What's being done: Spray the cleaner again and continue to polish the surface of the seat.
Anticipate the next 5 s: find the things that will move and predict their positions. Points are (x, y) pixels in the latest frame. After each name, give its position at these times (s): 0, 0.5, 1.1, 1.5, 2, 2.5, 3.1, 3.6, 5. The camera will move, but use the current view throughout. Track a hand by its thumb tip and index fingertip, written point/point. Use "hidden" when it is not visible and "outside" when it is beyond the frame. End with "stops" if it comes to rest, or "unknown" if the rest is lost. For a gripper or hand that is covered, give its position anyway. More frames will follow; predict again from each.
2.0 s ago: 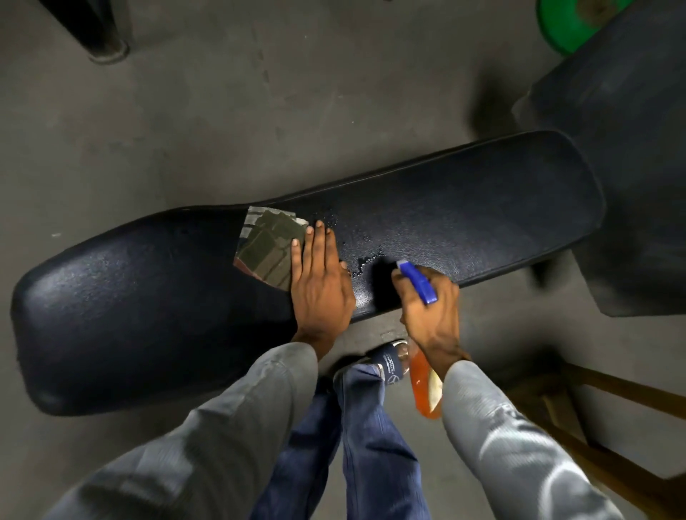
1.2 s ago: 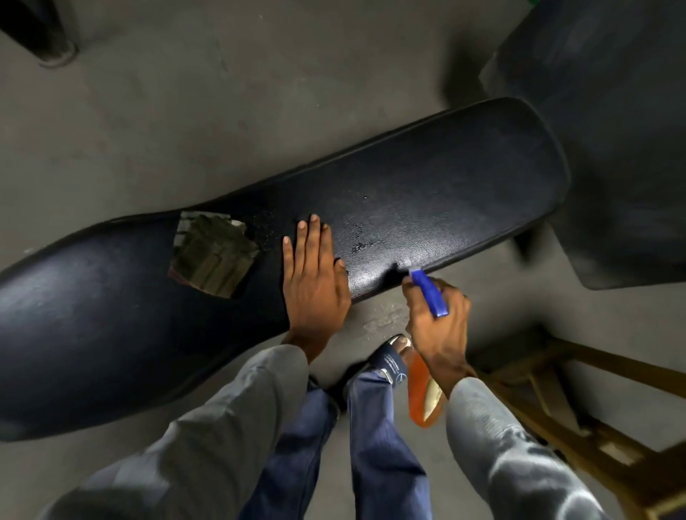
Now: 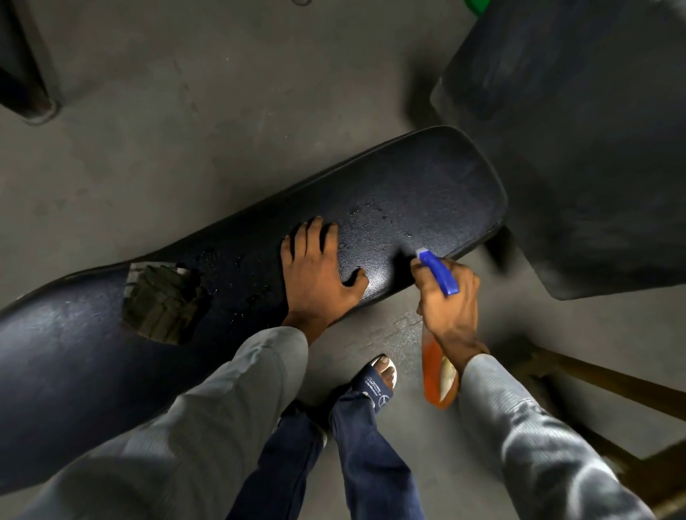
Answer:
spray bottle with blue nozzle and orange cleaner: (438, 330) (449, 355) (474, 306) (495, 285) (493, 340) (412, 352) (374, 338) (277, 366) outside
left hand: (362, 272)/(330, 229) (390, 271)/(362, 218) (394, 268)/(363, 217) (394, 267)/(363, 217) (394, 266)/(363, 218) (352, 274)/(323, 229) (305, 285)/(280, 260) (280, 307)/(280, 307) outside/(20, 442)
right hand: (418, 260)/(426, 289) (439, 276)/(442, 307) (443, 228)/(456, 262) (482, 199)/(478, 229) (491, 259)/(488, 293) (386, 267)/(389, 293) (349, 248)/(369, 269) (284, 273)/(297, 293) outside

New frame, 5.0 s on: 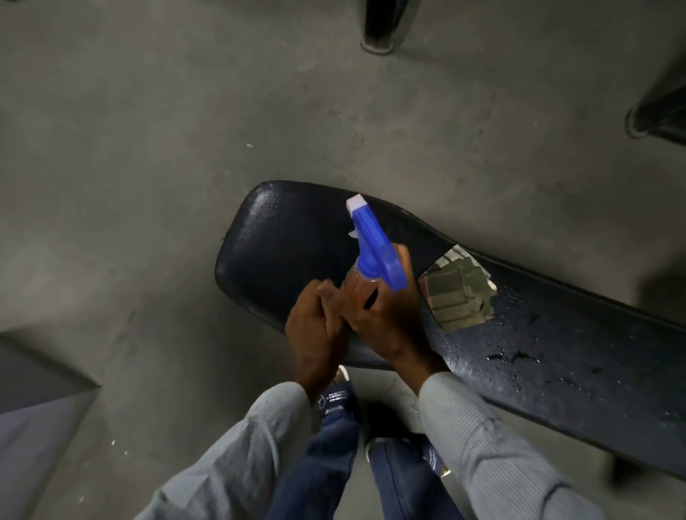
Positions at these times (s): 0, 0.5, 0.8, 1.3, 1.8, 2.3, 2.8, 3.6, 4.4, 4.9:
spray bottle with blue nozzle and orange cleaner: (369, 263) (358, 269) (364, 273) (351, 277) stops
folded olive-green sandpaper: (459, 289) (459, 289) (459, 289) (458, 283) (456, 294) (499, 315) (507, 334) (577, 345) (530, 306) (524, 285)
left hand: (329, 285)/(335, 308) (382, 336)/(371, 329) (391, 327)/(383, 341) (408, 330)/(401, 318) (409, 333)/(411, 303) (447, 337)/(446, 299) (473, 332)/(469, 304) (504, 335)/(500, 308) (551, 324)/(554, 285) (555, 302)/(545, 263)
right hand: (322, 284)/(357, 250) (326, 311)/(364, 248) (368, 312)/(378, 254) (432, 285)/(452, 255) (436, 305)/(452, 267) (482, 320)/(499, 286) (488, 341)/(499, 306) (567, 346)/(582, 317) (628, 389)/(663, 373) (626, 389)/(661, 373)

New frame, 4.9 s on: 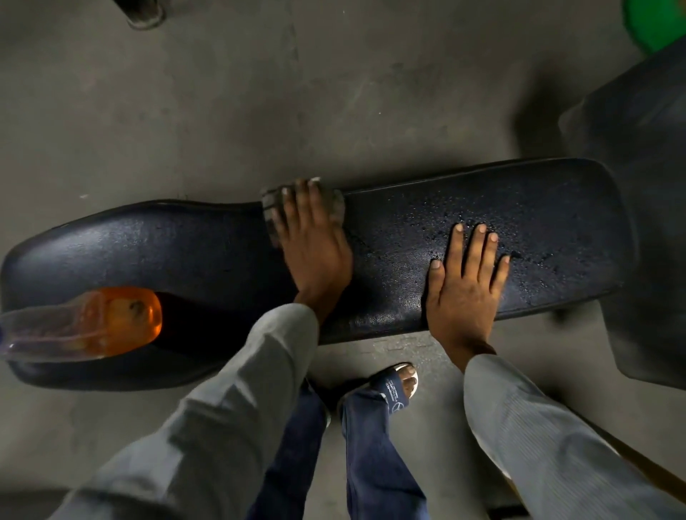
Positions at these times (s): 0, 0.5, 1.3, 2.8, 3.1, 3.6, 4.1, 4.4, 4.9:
folded olive-green sandpaper: (303, 214) (302, 233) (396, 248) (445, 201) (497, 220) (554, 194) (604, 206) (565, 179) (596, 232)
left hand: (330, 217)/(308, 181) (326, 240)/(303, 207) (421, 277)/(413, 235) (389, 230)/(384, 193) (393, 231)/(385, 193) (393, 233)/(385, 192) stops
right hand: (443, 261)/(469, 228) (443, 260)/(469, 226) (443, 262)/(468, 227) (428, 194)/(441, 159) (484, 220)/(511, 188) (542, 190)/(571, 161) (600, 195)/(632, 176) (558, 164)/(579, 141) (592, 229)/(623, 206)

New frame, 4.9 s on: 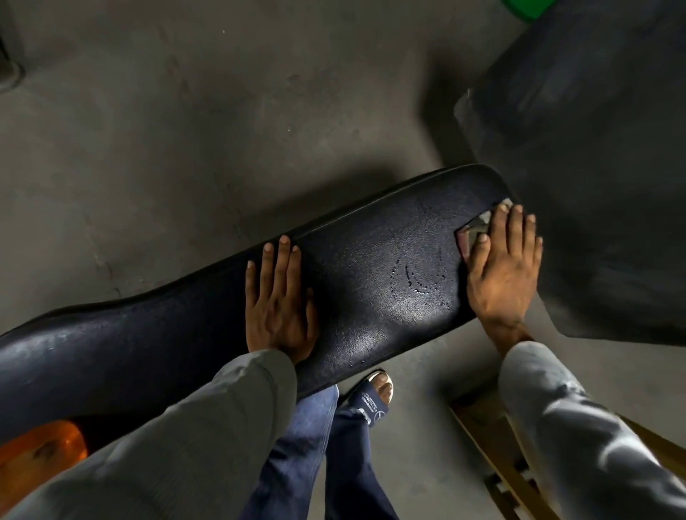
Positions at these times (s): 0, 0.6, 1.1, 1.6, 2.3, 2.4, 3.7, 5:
folded olive-green sandpaper: (495, 238) (474, 271) (426, 311) (394, 315) (309, 340) (300, 326) (365, 292) (414, 223)
left hand: (305, 290)/(288, 248) (306, 287)/(288, 247) (306, 287)/(288, 248) (305, 287)/(289, 248) (266, 306)/(254, 270) (244, 320)/(228, 284) (245, 351)/(236, 316) (274, 344)/(277, 311)
right hand: (490, 238)/(512, 208) (466, 269)/(498, 246) (416, 316)/(445, 287) (382, 322)/(405, 287) (281, 350)/(288, 309) (283, 333)/(284, 291) (346, 294)/(358, 254) (392, 226)/(402, 190)

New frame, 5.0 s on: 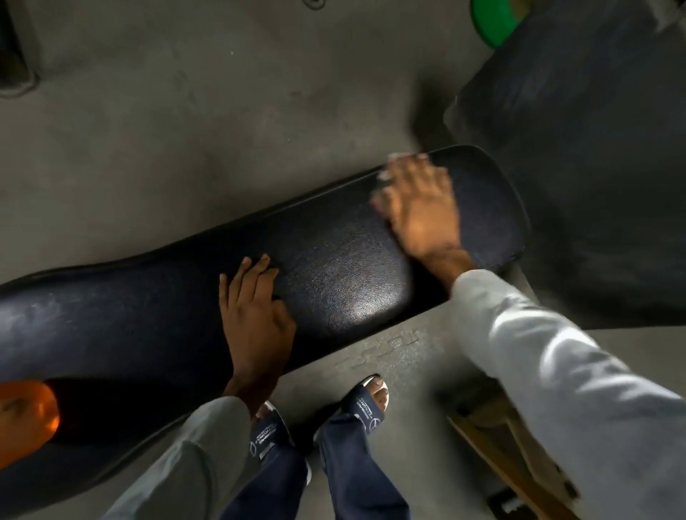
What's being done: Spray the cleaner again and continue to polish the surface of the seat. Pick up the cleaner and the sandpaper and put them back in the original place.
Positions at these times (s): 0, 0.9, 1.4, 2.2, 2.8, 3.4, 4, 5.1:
spray bottle with blue nozzle and orange cleaner: (16, 422) (16, 422) (16, 422) (16, 422) (2, 406) (2, 409) (303, 441) outside
folded olive-green sandpaper: (411, 190) (203, 280) (135, 324) (157, 352) (176, 349) (114, 389) outside outside
left hand: (270, 302)/(275, 273) (149, 377)/(134, 344) (115, 416)/(118, 381) (110, 407)/(112, 384) outside outside outside outside
right hand: (390, 190)/(398, 161) (174, 288)/(185, 247) (120, 342)/(98, 307) (166, 372)/(150, 318) (163, 393)/(246, 361) (109, 427)/(131, 403) outside outside

